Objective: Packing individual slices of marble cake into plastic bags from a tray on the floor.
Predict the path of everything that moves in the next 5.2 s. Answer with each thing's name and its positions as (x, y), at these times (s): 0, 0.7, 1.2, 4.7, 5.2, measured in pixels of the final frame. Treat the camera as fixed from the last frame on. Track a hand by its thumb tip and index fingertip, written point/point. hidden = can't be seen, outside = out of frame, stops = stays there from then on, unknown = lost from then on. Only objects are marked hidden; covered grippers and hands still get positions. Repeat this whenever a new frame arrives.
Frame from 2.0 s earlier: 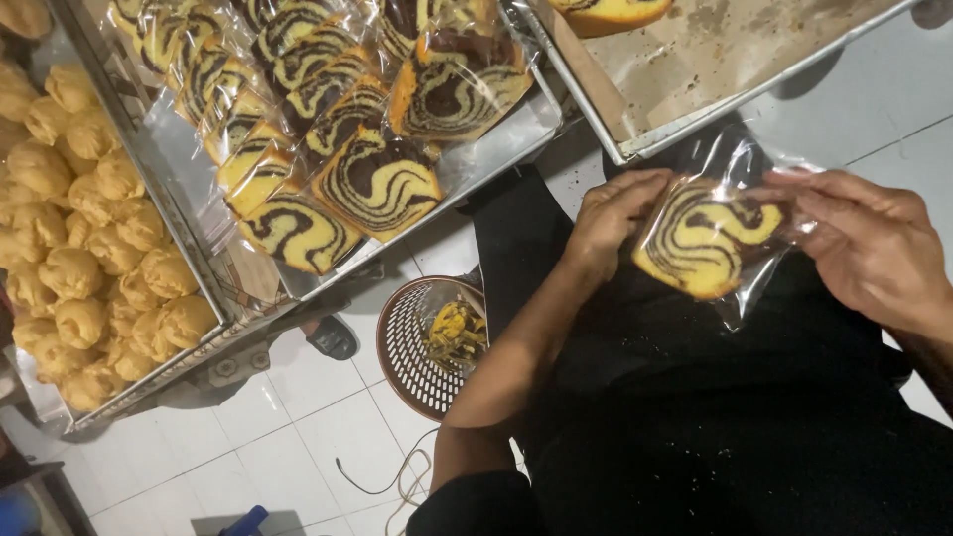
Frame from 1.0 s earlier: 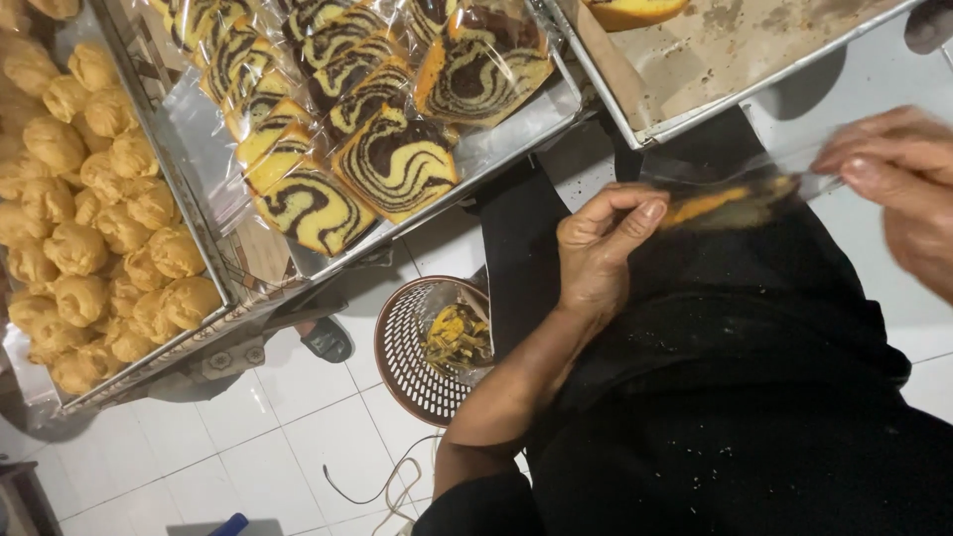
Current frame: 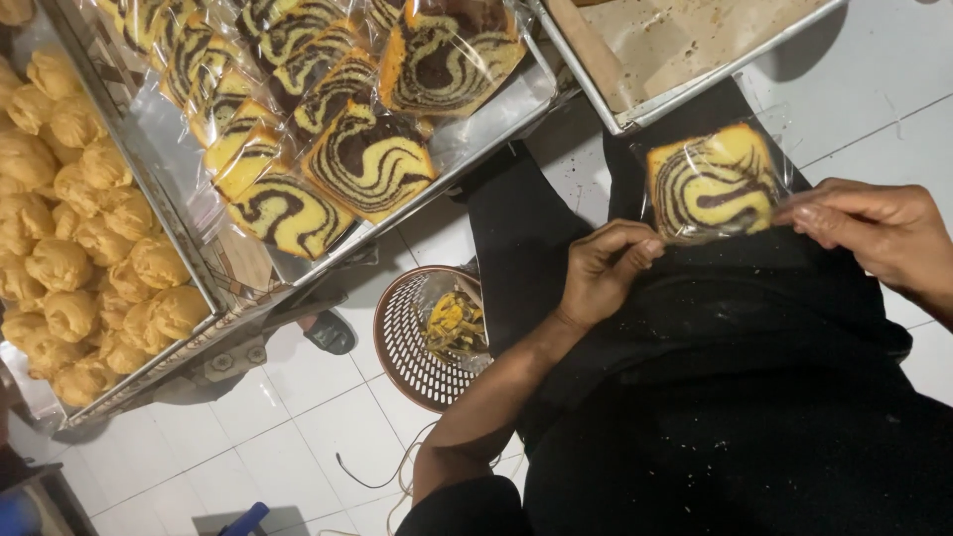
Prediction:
marble cake slice in clear bag: (713, 185) (717, 182) (716, 181) outside outside
clear plastic bag: hidden hidden hidden (221, 169) (178, 202)
left hand: (657, 249)/(660, 245) (649, 231)/(656, 236) (655, 219)/(655, 230) (200, 204)/(208, 207) (154, 166)/(149, 177)
right hand: (807, 220)/(786, 214) (798, 209)/(793, 210) (786, 197)/(792, 212) unknown

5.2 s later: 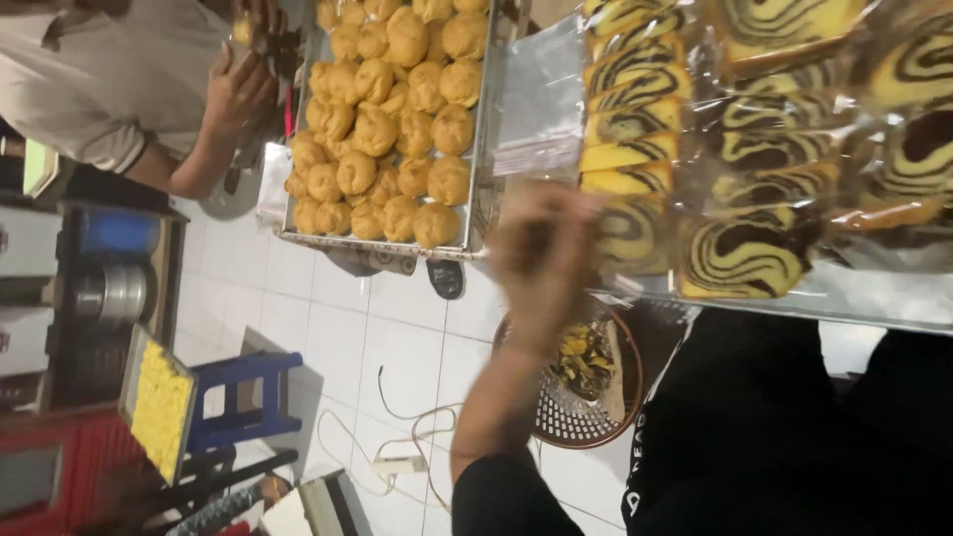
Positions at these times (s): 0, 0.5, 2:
clear plastic bag: (596, 238) outside outside
left hand: (605, 197)/(594, 202) outside outside

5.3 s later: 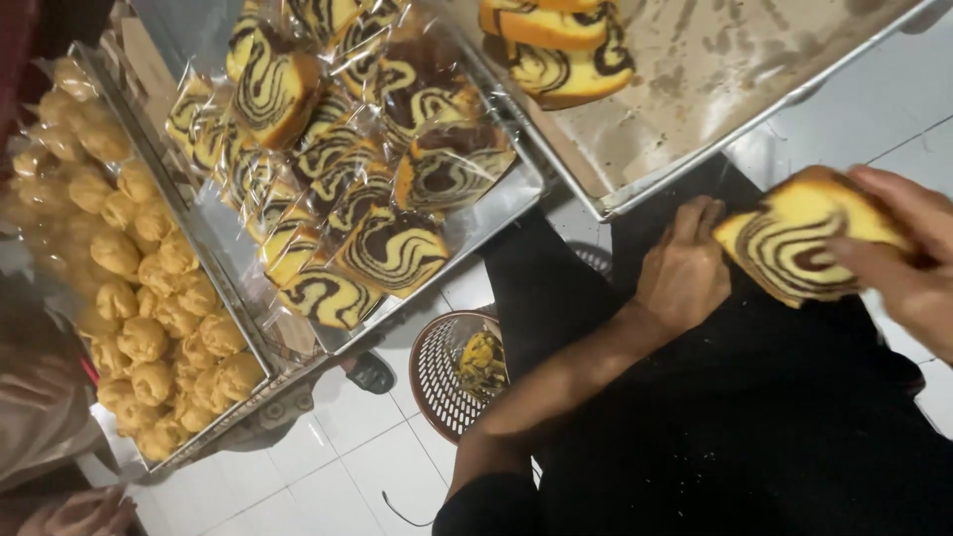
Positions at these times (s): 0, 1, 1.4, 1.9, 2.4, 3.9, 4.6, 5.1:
marble cake slice: (812, 238) (833, 237) (764, 247) (747, 255) (734, 262) (692, 247) (644, 298) (625, 341)
clear plastic bag: (700, 216) (682, 220) (667, 225) (660, 230) (647, 229) (693, 272) (675, 348) (642, 369)
left hand: (715, 260)/(716, 205) (705, 265)/(698, 212) (695, 266)/(701, 218) (691, 261)/(680, 203) (695, 242)/(702, 191) (643, 305)/(644, 284) (580, 498)/(537, 483) outside
right hand: (845, 243)/(861, 168) (870, 232)/(882, 163) (786, 235)/(773, 185) (758, 257)/(751, 196) (750, 264)/(731, 213) (807, 296)/(758, 233) (794, 294)/(793, 283) (761, 307)/(762, 304)

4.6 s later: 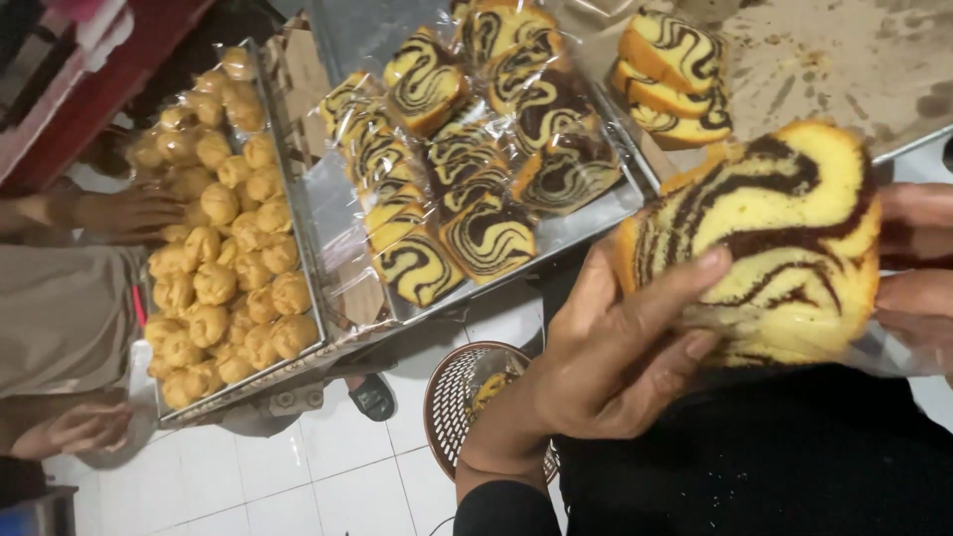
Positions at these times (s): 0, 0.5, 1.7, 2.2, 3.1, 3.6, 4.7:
marble cake slice: (752, 246) (733, 273) (787, 308) (782, 299) (736, 302) (743, 302) (730, 322)
clear plastic bag: (774, 290) (745, 299) (796, 309) (775, 300) (736, 304) (746, 306) (745, 324)
left hand: (711, 339)/(715, 260) (700, 389)/(690, 353) (708, 305)/(694, 290) (698, 302)/(698, 291) (706, 336)/(714, 348) (708, 330)/(712, 339) (667, 345)/(664, 307)
right hand: (863, 306)/(865, 290) (833, 313)/(839, 297) (868, 336)/(867, 338) (810, 355)/(796, 348) (792, 298)/(775, 283) (853, 301)/(808, 291) (821, 356)/(823, 355)

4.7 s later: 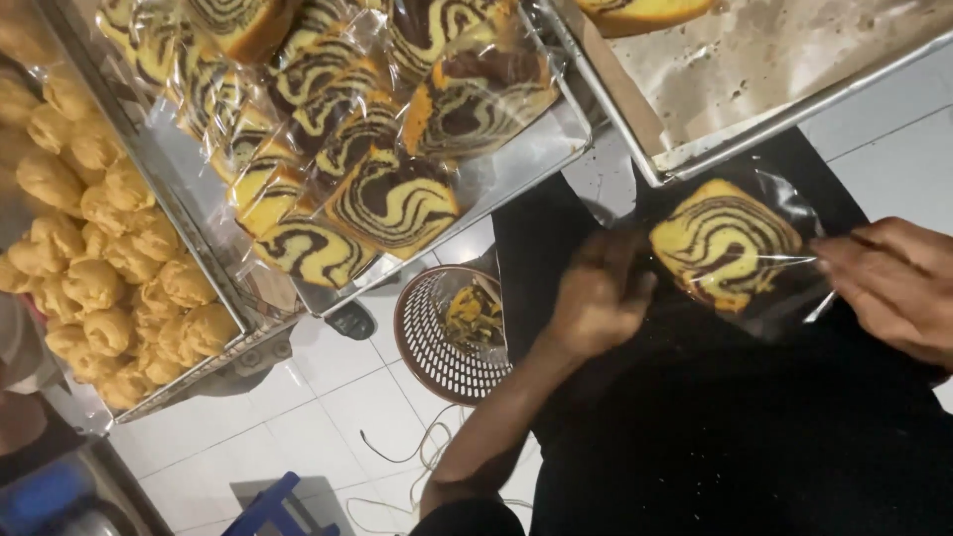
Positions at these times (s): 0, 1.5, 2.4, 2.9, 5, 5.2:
marble cake slice: (725, 244) (788, 256) (810, 283) (826, 318) (826, 302) (812, 233)
clear plastic bag: (744, 246) (794, 227) (819, 267) (828, 301) (818, 231) (830, 200)
left hand: (646, 284)/(643, 237) (735, 219)/(745, 179) (773, 265)/(763, 253) (816, 288)/(831, 269) (794, 304)/(775, 301) (903, 318)/(888, 312)
right hand: (836, 274)/(838, 272) (887, 203)/(856, 199) (934, 197)/(923, 184) (868, 270)/(856, 262) (805, 335)/(847, 198) (833, 279)/(899, 192)

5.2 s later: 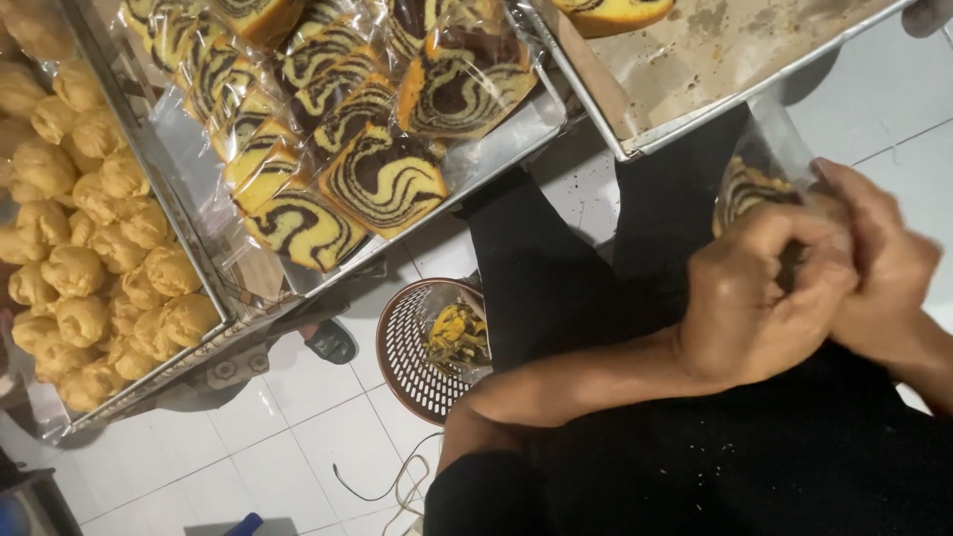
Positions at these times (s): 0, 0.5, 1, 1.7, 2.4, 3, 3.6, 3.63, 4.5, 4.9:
marble cake slice: (756, 201) (779, 218) (786, 231) (752, 215) (738, 223) (741, 222) (751, 184) (749, 188) (731, 190) (727, 192)
clear plastic bag: (768, 171) (776, 215) (792, 219) (751, 212) (732, 223) (732, 215) (747, 196) (745, 202) (729, 195) (723, 201)
left hand: (831, 254)/(815, 244) (715, 168)/(728, 157) (753, 220)/(759, 216) (686, 238)/(678, 206) (676, 165)/(675, 165) (674, 163)/(679, 157) (689, 261)/(699, 253) (682, 264)/(691, 260) (674, 262)/(676, 250) (654, 273)/(667, 266)
right hand: (783, 255)/(826, 169) (831, 201)/(819, 160) (855, 169)/(820, 161) (811, 211)/(815, 169) (827, 181)/(806, 171) (835, 209)/(824, 154) (864, 214)/(841, 218) (857, 225)/(833, 225) (821, 263)/(786, 233) (803, 263)/(788, 246)

